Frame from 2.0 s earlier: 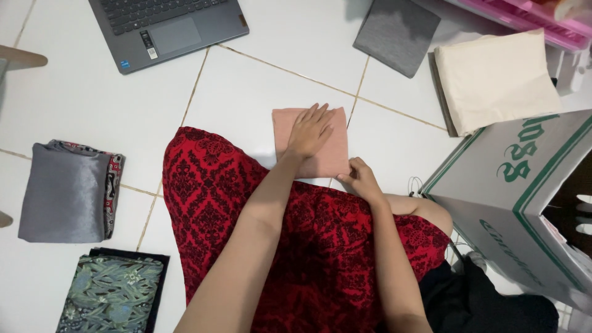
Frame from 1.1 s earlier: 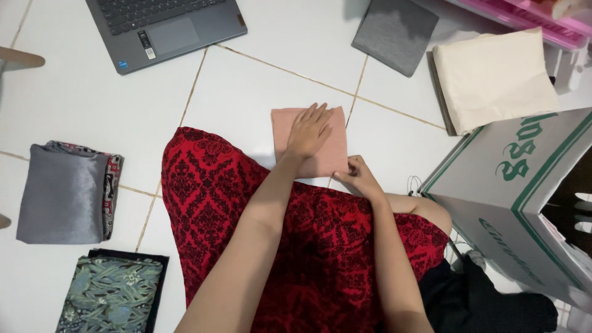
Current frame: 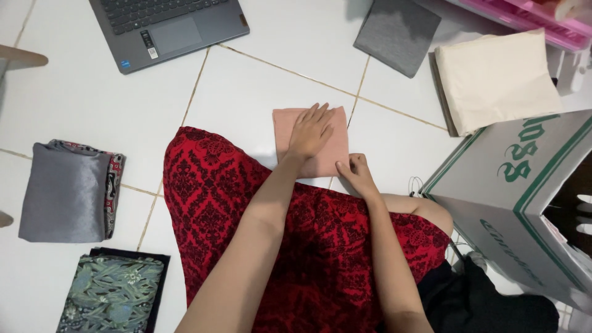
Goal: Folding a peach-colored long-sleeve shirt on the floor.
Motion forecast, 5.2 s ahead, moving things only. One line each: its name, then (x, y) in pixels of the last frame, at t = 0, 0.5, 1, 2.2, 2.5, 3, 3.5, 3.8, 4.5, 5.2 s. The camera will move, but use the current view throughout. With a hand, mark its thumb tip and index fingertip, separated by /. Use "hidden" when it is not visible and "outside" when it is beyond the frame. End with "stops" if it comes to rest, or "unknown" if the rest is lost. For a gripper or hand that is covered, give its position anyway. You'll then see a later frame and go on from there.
left hand: (331, 127)/(333, 109) (330, 126)/(331, 106) (332, 127)/(334, 105) (330, 127)/(337, 110) (287, 110)/(286, 95) (298, 123)/(286, 117) (292, 116)/(291, 114) (299, 115)/(293, 108) (301, 113)/(290, 105) (297, 112)/(289, 101)
right hand: (339, 163)/(342, 164) (339, 147)/(343, 148) (340, 119)/(338, 116) (324, 137)/(335, 122) (325, 138)/(338, 122) (329, 138)/(342, 123) (329, 139)/(341, 123) (329, 139)/(341, 123) (329, 138)/(342, 123) (318, 143)/(321, 126)

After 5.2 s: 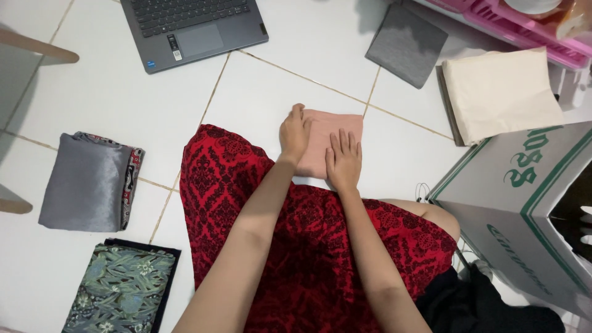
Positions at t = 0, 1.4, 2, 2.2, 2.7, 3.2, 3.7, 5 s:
left hand: (310, 118)/(302, 107) (325, 139)/(324, 120) (325, 139)/(324, 119) (326, 139)/(324, 119) (326, 139)/(324, 120) (327, 139)/(325, 120) (321, 134)/(318, 115) (306, 133)/(299, 132)

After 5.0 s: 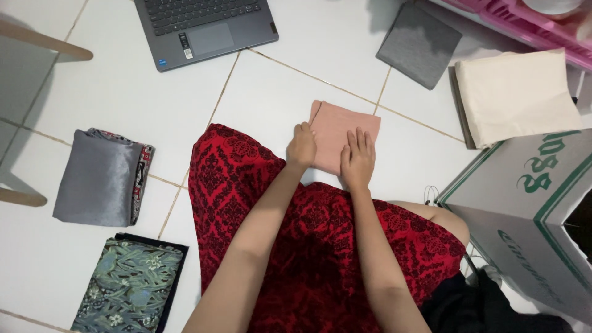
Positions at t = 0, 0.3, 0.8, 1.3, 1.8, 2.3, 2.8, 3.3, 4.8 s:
right hand: (346, 146)/(349, 131) (363, 145)/(374, 138) (369, 145)/(374, 147) (374, 144)/(370, 147) (374, 145)/(372, 148) (381, 144)/(381, 143) (377, 145)/(378, 146) (377, 145)/(377, 147) (378, 145)/(374, 151)

